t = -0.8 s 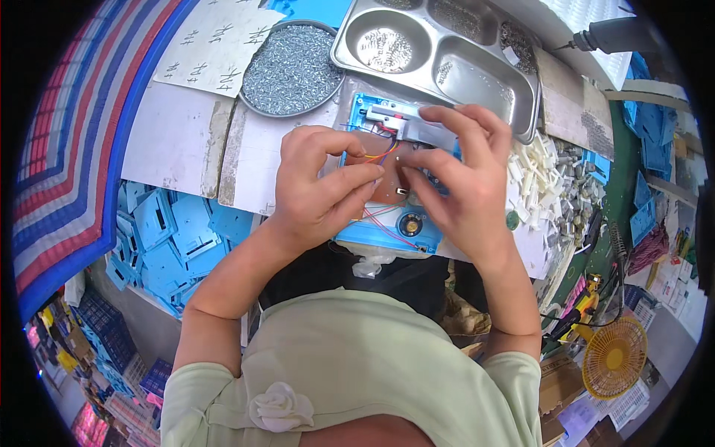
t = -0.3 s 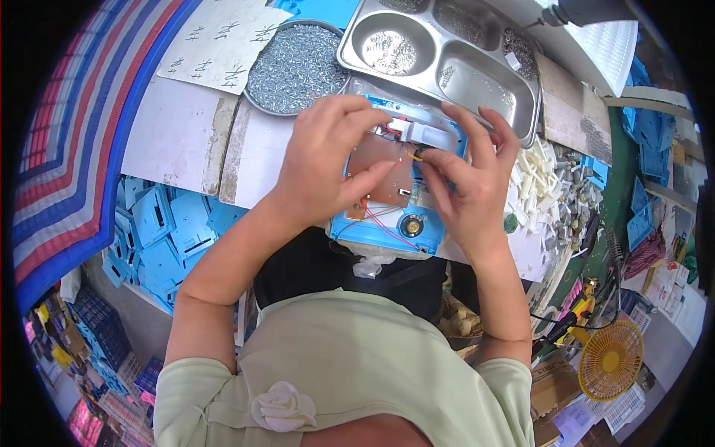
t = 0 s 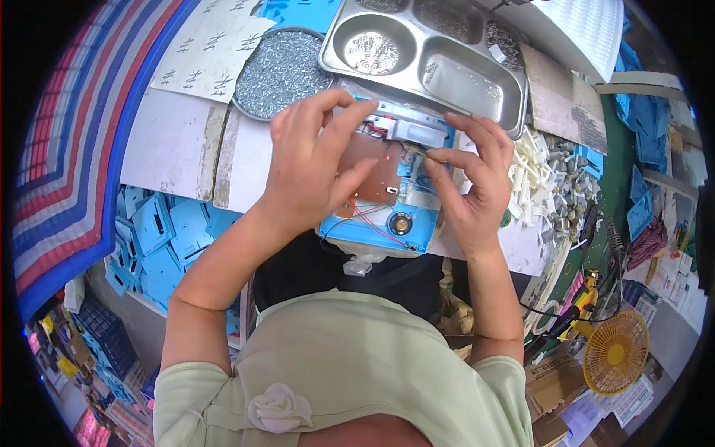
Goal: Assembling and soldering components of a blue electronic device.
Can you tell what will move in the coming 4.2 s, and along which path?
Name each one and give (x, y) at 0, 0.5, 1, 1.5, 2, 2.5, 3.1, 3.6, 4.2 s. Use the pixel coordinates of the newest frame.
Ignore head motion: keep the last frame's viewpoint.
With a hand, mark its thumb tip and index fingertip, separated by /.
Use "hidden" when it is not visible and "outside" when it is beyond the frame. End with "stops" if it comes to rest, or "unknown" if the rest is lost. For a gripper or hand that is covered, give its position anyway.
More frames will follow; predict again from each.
black soldering iron: (618, 250) (618, 250) (618, 250) (617, 262) (578, 281) (497, 250) (495, 247) (502, 246) (505, 242)
thin yellow and purple wires: (417, 152) (433, 160) (430, 162) (434, 168) (433, 169) (431, 172) (430, 171) (430, 171) (435, 167)
left hand: (363, 157)/(373, 114) (416, 161)/(426, 150) (413, 162)/(415, 158) (414, 178)/(420, 169) (411, 177)/(417, 172) (410, 178)/(419, 170) (411, 179)/(420, 170) (410, 178)/(422, 169) (415, 170)/(426, 163)
right hand: (427, 164)/(432, 156) (431, 166)/(442, 157) (480, 195)/(491, 185) (617, 281)/(608, 278) (581, 310)/(580, 285) (463, 263)/(484, 251) (464, 259)/(484, 246) (471, 258)/(494, 245) (471, 254)/(494, 241)

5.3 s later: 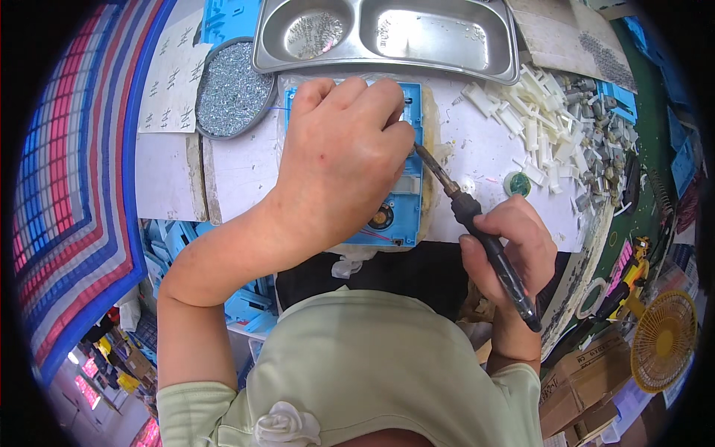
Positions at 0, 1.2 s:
black soldering iron: (477, 227) (517, 213)
left hand: (381, 148)/(390, 143) (320, 131)/(322, 106)
right hand: (463, 232)/(482, 217) (501, 223)/(524, 204)

